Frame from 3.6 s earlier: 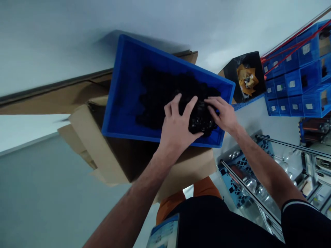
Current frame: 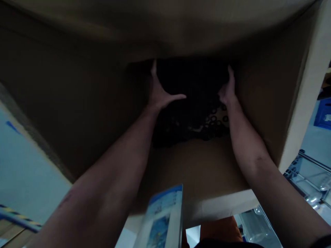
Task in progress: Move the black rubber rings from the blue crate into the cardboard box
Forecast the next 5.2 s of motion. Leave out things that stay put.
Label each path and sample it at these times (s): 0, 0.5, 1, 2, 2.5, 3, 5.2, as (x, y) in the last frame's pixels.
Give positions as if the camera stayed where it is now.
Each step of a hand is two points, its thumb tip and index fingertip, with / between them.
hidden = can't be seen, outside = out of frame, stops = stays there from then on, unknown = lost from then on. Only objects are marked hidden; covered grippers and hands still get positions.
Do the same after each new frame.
bunch of black rubber rings: (194, 86) (191, 85) (193, 88) hidden outside (80, 135) hidden
left hand: (185, 95)/(151, 60) (195, 109)/(165, 63) (199, 108)/(175, 70) unknown
right hand: (233, 62)/(213, 70) (201, 58)/(199, 65) (198, 61)/(192, 74) unknown

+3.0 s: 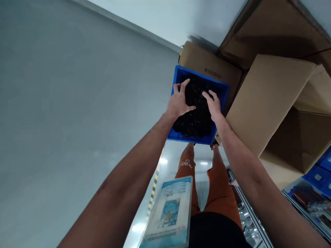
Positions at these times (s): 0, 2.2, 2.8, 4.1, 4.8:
bunch of black rubber rings: hidden (248, 131) (266, 134) (247, 132) (203, 100)
left hand: (196, 110)/(188, 81) (243, 141)/(242, 120) (258, 144)/(265, 120) (236, 152)/(239, 107) (202, 109)/(195, 84)
right hand: (204, 91)/(208, 90) (254, 123)/(248, 127) (273, 128)/(263, 131) (258, 120)/(243, 125) (216, 92)/(219, 93)

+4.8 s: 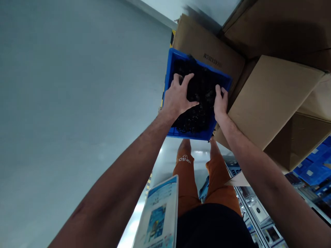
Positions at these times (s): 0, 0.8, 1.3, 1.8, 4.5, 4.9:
bunch of black rubber rings: hidden hidden hidden hidden (292, 139) (324, 160)
left hand: (201, 103)/(192, 74) (197, 75)/(187, 50) (205, 80)/(197, 60) (309, 126)/outside (271, 150)/(294, 123) (283, 171)/outside
right hand: (216, 85)/(218, 85) (208, 88)/(213, 80) (203, 151)/(207, 125) (270, 116)/(274, 112) unknown

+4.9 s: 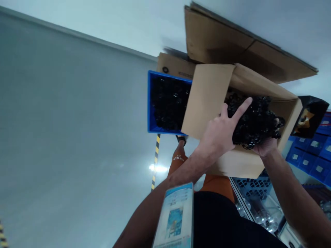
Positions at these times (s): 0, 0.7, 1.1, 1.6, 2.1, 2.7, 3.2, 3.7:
bunch of black rubber rings: (254, 121) (171, 114) (173, 119) hidden hidden hidden hidden hidden
single black rubber ring: (165, 70) (165, 70) (165, 70) (165, 70) (165, 70) (165, 70) (177, 11) outside
left hand: (231, 141)/(247, 100) (173, 125)/(163, 102) (173, 129)/(165, 112) (172, 127)/(163, 113) (181, 119)/(179, 106) (143, 74)/(145, 71) (180, 16)/(179, 16) outside
right hand: (268, 115)/(247, 114) (175, 110)/(179, 107) (182, 116)/(183, 112) (183, 125)/(183, 118) (181, 123)/(185, 118) (173, 113)/(177, 108) (207, 21)/(210, 18) outside/(296, 18)

